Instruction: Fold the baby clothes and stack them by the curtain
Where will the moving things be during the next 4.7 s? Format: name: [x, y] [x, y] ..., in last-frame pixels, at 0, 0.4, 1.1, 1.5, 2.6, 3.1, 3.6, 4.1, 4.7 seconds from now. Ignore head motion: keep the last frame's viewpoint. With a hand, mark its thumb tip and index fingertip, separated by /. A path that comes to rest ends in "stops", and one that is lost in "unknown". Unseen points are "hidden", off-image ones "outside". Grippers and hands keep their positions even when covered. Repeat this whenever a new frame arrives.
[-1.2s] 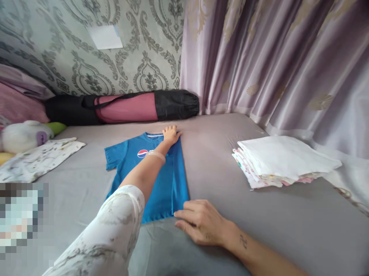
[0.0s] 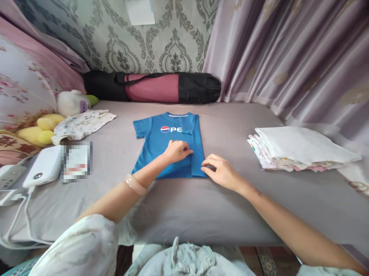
left hand: [192, 152]/[188, 154] [198, 167]/[190, 173] [202, 165]/[199, 156] [203, 168]/[197, 150] [178, 132]/[180, 129] [184, 119]/[180, 119] [181, 118]/[180, 116] [191, 121]/[193, 120] [189, 124]/[192, 123]
right hand: [203, 166]/[201, 166] [205, 175]/[201, 175] [203, 148]/[198, 141] [189, 137]/[191, 130] [191, 119]/[196, 115] [196, 121]/[196, 117] [195, 122]/[196, 117] [195, 122]/[196, 117] [200, 119]/[199, 115]

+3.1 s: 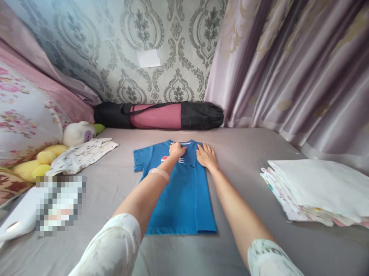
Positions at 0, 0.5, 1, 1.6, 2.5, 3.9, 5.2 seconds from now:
left hand: [186, 147]/[182, 147] [183, 146]/[181, 144] [193, 151]/[196, 149] [191, 155]/[194, 153] [182, 162]/[181, 157] [178, 164]/[180, 158] [178, 163]/[178, 159]
right hand: [198, 150]/[199, 145] [198, 150]/[198, 145] [198, 151]/[199, 145] [203, 147]/[202, 142] [187, 148]/[194, 141] [188, 147]/[194, 142] [185, 180]/[190, 167]

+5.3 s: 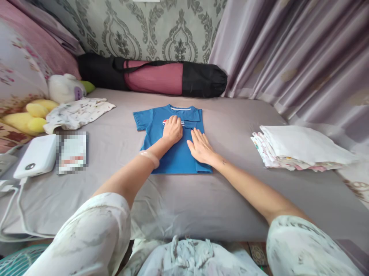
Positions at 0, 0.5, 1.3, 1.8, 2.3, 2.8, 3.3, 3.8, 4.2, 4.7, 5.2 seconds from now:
blue Pepsi T-shirt: [176, 140] [176, 140] [176, 140] [171, 142] [167, 140] [166, 140] [174, 138] [180, 139] stops
left hand: [181, 126]/[180, 122] [178, 150]/[173, 139] [166, 152]/[160, 140] [146, 144]/[143, 140] [142, 155]/[141, 157] [140, 158]/[138, 161] [155, 159]/[156, 156] [164, 164]/[167, 161] [172, 158]/[167, 161] [169, 160]/[168, 144] [173, 167]/[168, 157]
right hand: [188, 142]/[192, 132] [189, 155]/[191, 142] [191, 158]/[194, 144] [174, 131]/[175, 137] [134, 117]/[138, 116] [138, 115]/[138, 114] [163, 102]/[162, 101] [169, 110]/[171, 111] [176, 109]/[178, 114] [180, 110]/[180, 113] [179, 110]/[178, 109]

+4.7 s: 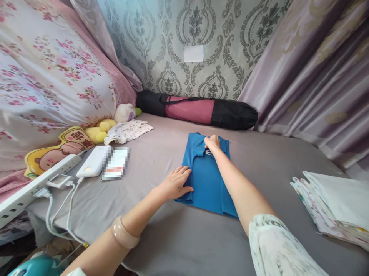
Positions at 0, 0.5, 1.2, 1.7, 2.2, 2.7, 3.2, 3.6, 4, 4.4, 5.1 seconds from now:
left hand: [193, 190]/[193, 172] [197, 200]/[192, 187] [190, 201]/[187, 202] [197, 187]/[193, 169] [192, 182]/[190, 167] [189, 182]/[190, 168] [187, 182]/[186, 165] [175, 172]/[178, 162] [176, 170]/[178, 162] [176, 169]/[178, 163] [184, 156]/[187, 151]
right hand: [207, 139]/[206, 142] [206, 140]/[205, 138] [192, 145]/[195, 139] [185, 141]/[189, 136] [188, 139]/[193, 134] [190, 139]/[194, 135] [189, 144]/[193, 138] [180, 158]/[185, 149] [179, 164]/[183, 154] [177, 171]/[181, 160] [196, 157]/[193, 154]

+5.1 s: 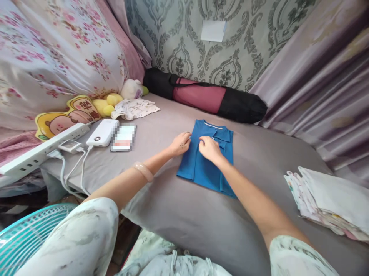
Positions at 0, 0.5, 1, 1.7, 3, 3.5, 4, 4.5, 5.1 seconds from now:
left hand: [190, 139]/[193, 135] [196, 130]/[202, 126] [198, 128]/[202, 125] [195, 122]/[199, 121] [211, 136]/[206, 129] [205, 148]/[199, 138] [204, 170]/[199, 155] [206, 188]/[204, 173] [203, 179]/[200, 179]
right hand: [202, 142]/[199, 139] [215, 129]/[215, 131] [212, 127]/[211, 126] [203, 130]/[198, 127] unknown

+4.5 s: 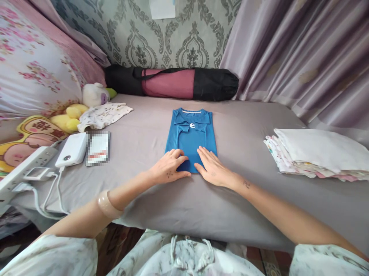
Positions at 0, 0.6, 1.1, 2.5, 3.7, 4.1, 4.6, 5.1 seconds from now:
blue Pepsi T-shirt: [191, 140] [191, 139] [191, 140] [192, 133] stops
left hand: [190, 173]/[188, 160] [186, 166]/[185, 166] [165, 165]/[175, 161] [168, 146]/[168, 140] [182, 155]/[184, 144] [186, 156]/[189, 146] [182, 153]/[182, 142] [180, 155]/[180, 142]
right hand: [195, 164]/[197, 150] [193, 169]/[190, 163] [217, 168]/[206, 158] [216, 149]/[214, 143] [189, 163]/[184, 151] unknown

